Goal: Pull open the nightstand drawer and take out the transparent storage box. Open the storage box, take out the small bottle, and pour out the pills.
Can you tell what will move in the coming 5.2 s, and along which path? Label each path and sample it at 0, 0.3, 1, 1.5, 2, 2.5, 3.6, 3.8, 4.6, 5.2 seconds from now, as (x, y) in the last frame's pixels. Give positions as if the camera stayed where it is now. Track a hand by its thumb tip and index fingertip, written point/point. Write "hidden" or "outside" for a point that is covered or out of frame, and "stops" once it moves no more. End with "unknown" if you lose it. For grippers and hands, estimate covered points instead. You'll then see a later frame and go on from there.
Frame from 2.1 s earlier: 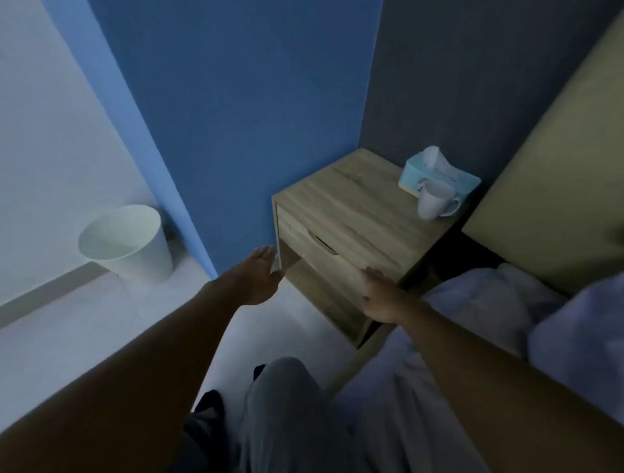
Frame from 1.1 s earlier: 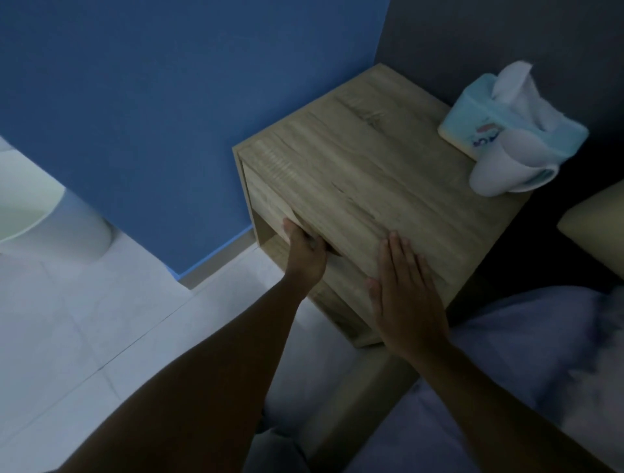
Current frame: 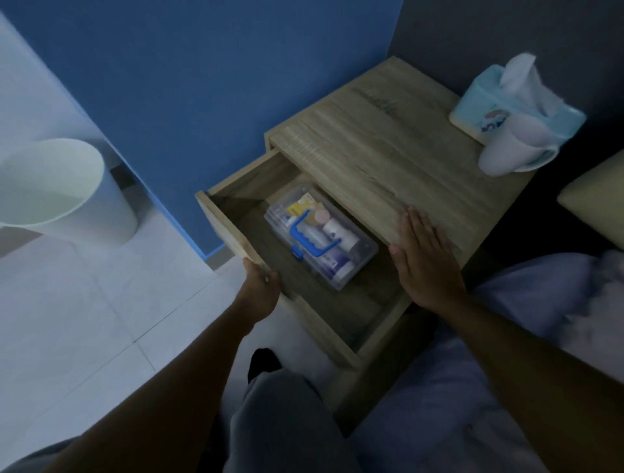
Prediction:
transparent storage box with blue handle: (321, 237) (321, 237) (314, 243) (305, 242) (310, 127) (334, 111) (325, 114) (325, 110) (334, 117) (327, 115)
pink bottle cap: (322, 216) (322, 216) (322, 216) (306, 219) (313, 98) (334, 88) stops
left hand: (277, 268)/(252, 251) (268, 276)/(246, 263) (284, 225)/(277, 204) (265, 212)/(262, 210) (248, 73)/(235, 65) (282, 70)/(273, 66) (304, 148)/(293, 129) (305, 155)/(295, 123) (296, 152)/(303, 103) (299, 150)/(305, 102)
right hand: (396, 245)/(406, 215) (395, 246)/(407, 214) (343, 265)/(370, 243) (339, 265)/(365, 244) (354, 151)/(374, 144) (373, 125)/(391, 120) (337, 166)/(379, 99) (339, 163)/(380, 97) (408, 111)/(450, 81) (396, 90)/(417, 68)

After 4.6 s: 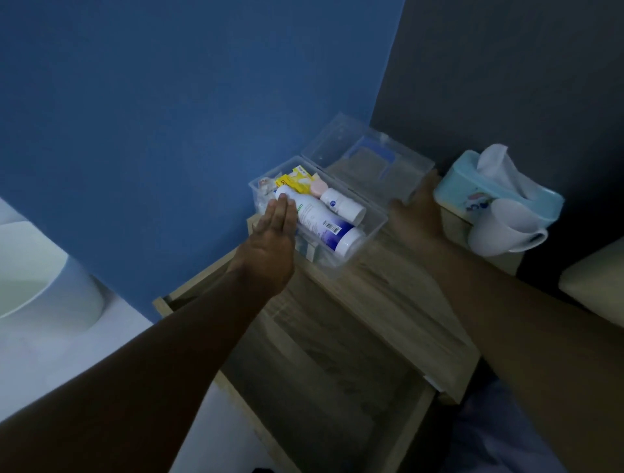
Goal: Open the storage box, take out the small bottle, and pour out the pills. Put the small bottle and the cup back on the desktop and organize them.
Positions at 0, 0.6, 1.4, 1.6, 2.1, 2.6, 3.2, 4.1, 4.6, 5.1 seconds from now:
small clear pill bottle: hidden hidden hidden hidden (404, 211) (485, 273) (446, 295) (410, 280) stops
pink bottle cap: (319, 187) (319, 187) (319, 172) (349, 188) (420, 191) (532, 264) (480, 288) (452, 309) (444, 311) (442, 310)
left hand: (281, 245)/(288, 197) (284, 243)/(289, 196) (286, 245)/(288, 196) (286, 251)/(290, 198) (395, 200)/(425, 210) (483, 265)/(515, 265) (444, 290)/(484, 294) (418, 288)/(411, 267) (418, 286)/(409, 265) (401, 317)/(381, 280)
right hand: (394, 201)/(433, 172) (381, 181)/(400, 160) (315, 176)/(321, 164) (343, 195)/(344, 177) (419, 203)/(407, 169) (532, 311)/(499, 192) (477, 300)/(453, 272) (445, 316)/(449, 314) (440, 321)/(458, 293) (487, 296)/(495, 271)

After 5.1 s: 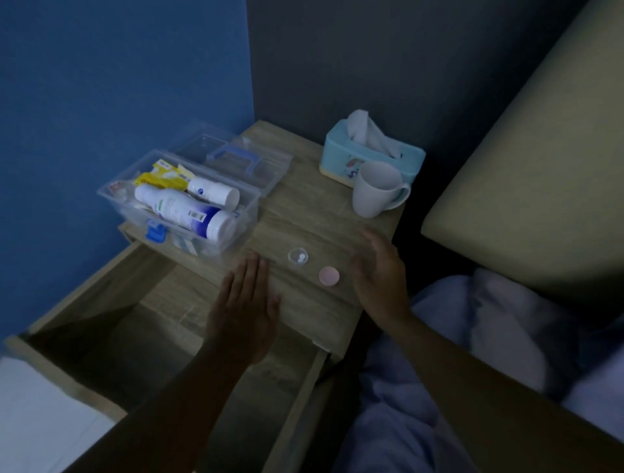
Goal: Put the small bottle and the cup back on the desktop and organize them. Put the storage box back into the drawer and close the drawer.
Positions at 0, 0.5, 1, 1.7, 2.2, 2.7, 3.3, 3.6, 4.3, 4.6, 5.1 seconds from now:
transparent storage box with blue handle: (181, 203) (181, 203) (181, 203) (181, 203) (181, 203) (181, 203) (147, 200) (155, 200) (170, 200) stops
white mug: (376, 189) (369, 188) (346, 194) (330, 220) stops
left hand: (278, 292)/(263, 261) (278, 292)/(263, 257) (278, 292)/(262, 258) (278, 292)/(262, 257) (242, 316)/(244, 275) (181, 274)/(142, 214) (180, 274)/(145, 220) (162, 268)/(136, 227) (152, 232)/(145, 226) (154, 218)/(148, 218) (180, 254)/(140, 216)
right hand: (356, 254)/(362, 230) (356, 202)/(382, 159) (331, 211)/(359, 161) (314, 232)/(345, 189) (298, 196)/(310, 166) (264, 160)/(248, 174) (206, 166)/(216, 159) (195, 238)/(206, 208) (208, 240)/(190, 205) stops

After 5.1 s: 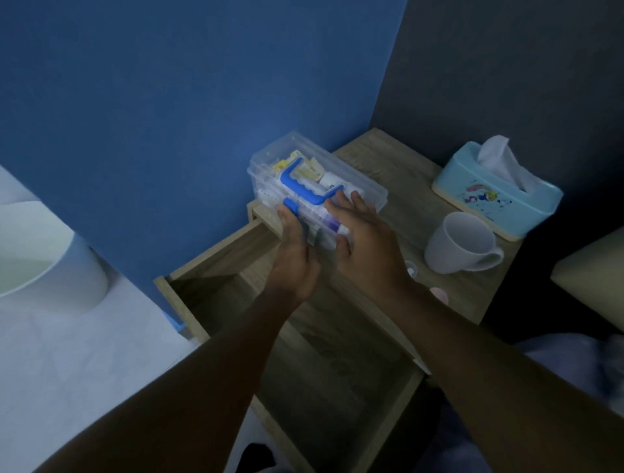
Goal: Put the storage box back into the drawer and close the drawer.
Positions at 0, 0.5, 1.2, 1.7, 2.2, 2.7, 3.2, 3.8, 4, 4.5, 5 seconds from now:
wooden nightstand drawer: (297, 341) (297, 341) (297, 341) (297, 341) (297, 341) (297, 341) (279, 357) (303, 325) (310, 316) (317, 296) (323, 302)
transparent storage box with blue handle: (316, 190) (318, 191) (312, 233) (289, 320) (296, 333) (296, 333) (296, 333) (296, 333) (296, 333) hidden hidden
left hand: (310, 241)/(285, 199) (265, 154)/(249, 159) (258, 186)/(251, 198) (244, 267)/(229, 286) (254, 297)/(246, 298) (253, 317)/(247, 291) (236, 364)/(189, 330) (273, 328)/(265, 310) (294, 308)/(285, 293) (323, 282)/(305, 265) (321, 298)/(317, 268)
right hand: (339, 233)/(331, 198) (372, 190)/(383, 174) (373, 243)/(379, 243) (352, 342)/(356, 331) (342, 352)/(351, 340) (348, 361)/(354, 327) (390, 350)/(382, 311) (399, 347)/(391, 310) stops

